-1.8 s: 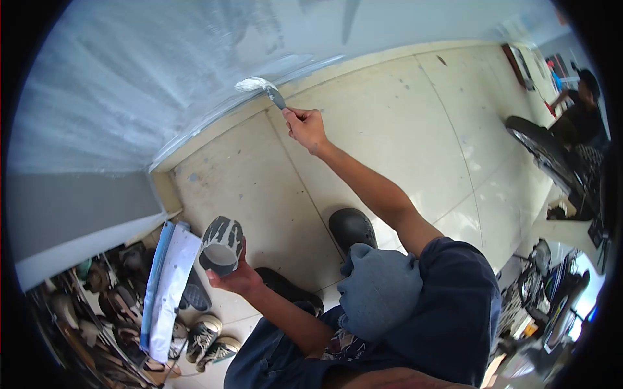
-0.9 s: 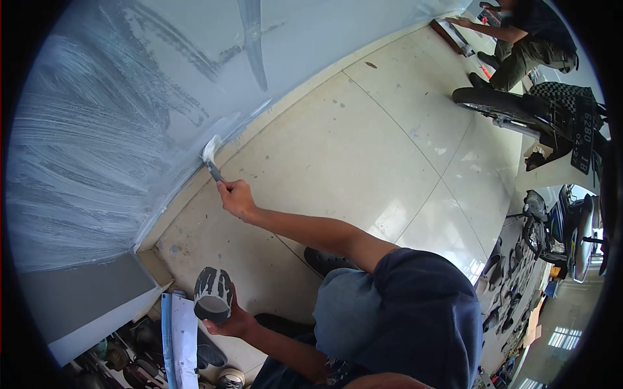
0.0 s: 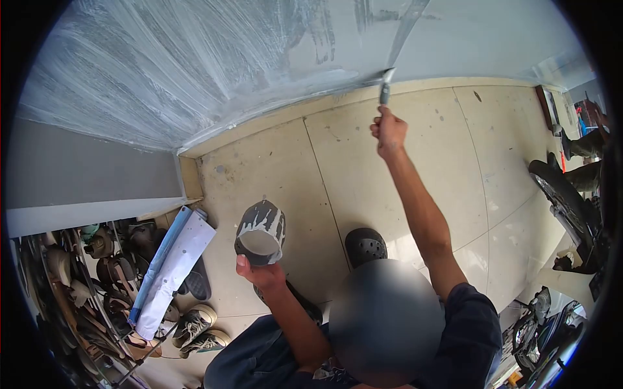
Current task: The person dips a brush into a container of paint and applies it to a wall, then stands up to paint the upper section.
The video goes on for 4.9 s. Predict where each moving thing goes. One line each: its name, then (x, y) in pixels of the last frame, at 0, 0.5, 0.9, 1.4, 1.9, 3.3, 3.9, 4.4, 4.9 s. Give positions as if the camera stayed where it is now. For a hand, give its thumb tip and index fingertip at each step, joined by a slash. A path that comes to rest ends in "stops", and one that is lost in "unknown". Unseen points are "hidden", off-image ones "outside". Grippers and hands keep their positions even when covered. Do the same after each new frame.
paintbrush with gray handle: (385, 92) (365, 105) (399, 99) (355, 112) (354, 104) (338, 273) (340, 268) (342, 264) (347, 262)
gray paint cup: (261, 234) (270, 232) (271, 227) (279, 222) (278, 219) (275, 195) (277, 195) (280, 195) (293, 195)
left hand: (235, 258)/(240, 228) (246, 259)/(253, 224) (249, 247)/(252, 221) (255, 240)/(259, 214) (257, 232)/(263, 209) (260, 200)/(260, 187) (266, 200)/(264, 187) (265, 199)/(267, 185) (289, 200)/(283, 184)
right hand: (383, 107)/(377, 116) (369, 121)/(365, 129) (394, 112)/(387, 118) (363, 130)/(357, 139) (354, 121)/(349, 135) (381, 314)/(380, 276) (375, 305)/(376, 263) (375, 299)/(377, 259) (381, 295)/(382, 259)

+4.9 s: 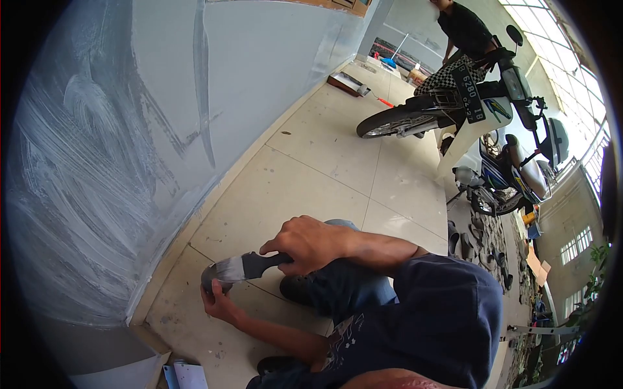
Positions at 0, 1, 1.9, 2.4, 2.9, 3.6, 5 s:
paintbrush with gray handle: (253, 265) (250, 264) (215, 190) (231, 65) (218, 195) outside (151, 146)
gray paint cup: (215, 280) (218, 280) (214, 316) (219, 299) (217, 306) (223, 292) (223, 304)
left hand: (214, 282)/(205, 280) (216, 278)/(209, 281) (209, 327)/(204, 320) (213, 311)/(208, 305) (214, 318)/(207, 310) (219, 303)/(210, 297) (219, 317)/(209, 309)
right hand: (286, 265)/(267, 250) (283, 263)/(265, 250) (222, 190)/(231, 193) (228, 79)/(230, 77) (229, 204)/(234, 206) (225, 0)/(230, 4) (160, 156)/(166, 154)

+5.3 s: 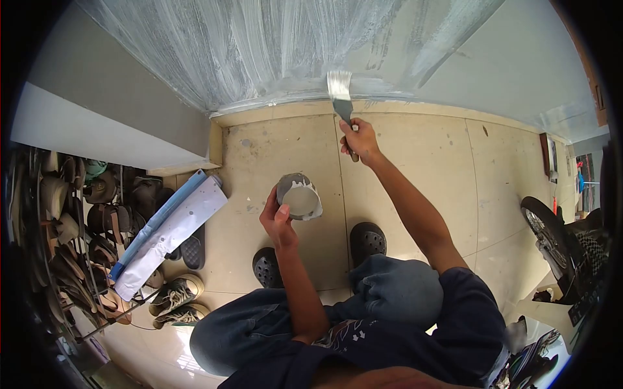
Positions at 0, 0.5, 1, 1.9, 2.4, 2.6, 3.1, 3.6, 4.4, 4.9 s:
paintbrush with gray handle: (343, 107) (296, 10) (302, 87) (369, 23) (367, 84) (399, 22) (398, 86) (406, 35) (384, 102) (442, 0)
gray paint cup: (298, 197) (304, 193) (281, 199) (291, 197) (297, 196) (303, 195) (304, 194) (310, 189) stops
left hand: (285, 206)/(281, 186) (291, 204)/(284, 182) (266, 209)/(265, 186) (276, 206)/(275, 185) (281, 206)/(282, 185) (288, 203)/(287, 183) (289, 201)/(287, 181) (297, 196)/(291, 180) (298, 197)/(293, 181) (297, 194)/(297, 178)
right hand: (342, 121)/(343, 128) (306, 22)/(308, 44) (308, 103)/(310, 120) (374, 41)/(362, 63) (369, 93)/(364, 107) (404, 30)/(392, 46) (400, 97)/(388, 112) (414, 45)/(401, 63) (382, 112)/(376, 123) (446, 17)/(432, 26)

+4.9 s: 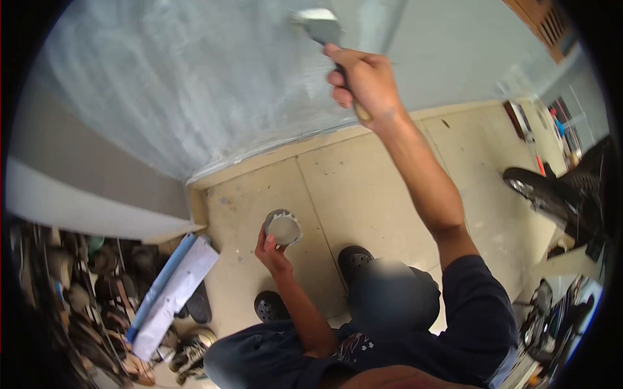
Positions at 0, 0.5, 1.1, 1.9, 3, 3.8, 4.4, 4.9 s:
paintbrush with gray handle: (325, 35) (332, 122) (324, 153) (321, 163) (318, 164) (322, 143) (361, 118) outside
gray paint cup: (282, 228) (288, 226) (290, 228) (289, 227) (287, 229) (277, 216) (246, 170) (265, 172)
left hand: (269, 236)/(269, 223) (271, 233)/(276, 220) (276, 234)/(282, 227) (273, 235)/(277, 225) (272, 236)/(278, 227) (261, 218)/(266, 211) (215, 172)/(234, 172) (234, 165)/(252, 166)
right hand: (331, 49)/(325, 61) (332, 135)/(325, 148) (322, 169)/(325, 179) (317, 176)/(320, 185) (314, 180)/(313, 186) (332, 155)/(335, 169) (364, 126)/(357, 130) outside

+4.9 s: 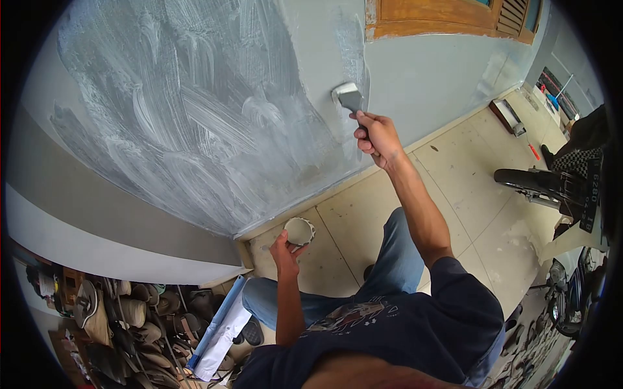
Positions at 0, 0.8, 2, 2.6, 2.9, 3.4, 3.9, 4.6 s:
paintbrush with gray handle: (352, 103) (460, 96) (329, 201) (333, 183) (320, 175) (287, 137) (315, 195) (294, 220)
gray paint cup: (299, 231) (293, 241) (295, 241) (288, 243) (284, 246) (287, 250) (292, 254) (296, 270)
left hand: (281, 231)/(290, 228) (275, 241)/(284, 237) (281, 241)/(288, 238) (275, 247)/(283, 243) (272, 249)/(279, 246) (274, 253)/(281, 247) (278, 259)/(286, 253) (280, 276)/(286, 265)
right hand: (359, 113)/(352, 119) (461, 112)/(461, 113) (330, 213)/(329, 217) (331, 182)/(334, 188) (320, 179)/(321, 184) (298, 160)/(292, 152) (318, 204)/(314, 207) (298, 228)/(303, 229)

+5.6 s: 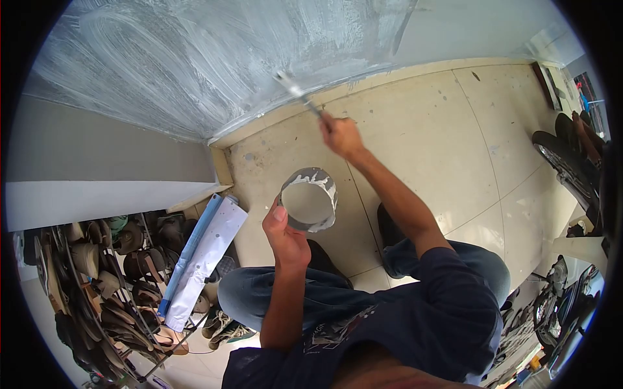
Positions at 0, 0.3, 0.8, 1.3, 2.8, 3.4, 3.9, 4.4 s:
paintbrush with gray handle: (306, 100) (391, 77) (292, 114) (377, 79) (228, 148) (219, 77) hidden (161, 88)
gray paint cup: (309, 199) (314, 199) (312, 198) (311, 205) (274, 220) (267, 207) (251, 199) (247, 201)
left hand: (279, 207)/(295, 185) (285, 206)/(297, 183) (280, 208)/(292, 182) (279, 218)/(288, 190) (245, 234)/(257, 207) (239, 219)/(257, 195) (224, 211)/(244, 190) (219, 214)/(238, 192)
right hand: (321, 122)/(321, 119) (389, 93)/(391, 92) (303, 130)/(304, 125) (372, 96)/(373, 97) (238, 159)/(243, 155) (238, 75)/(245, 58) unknown

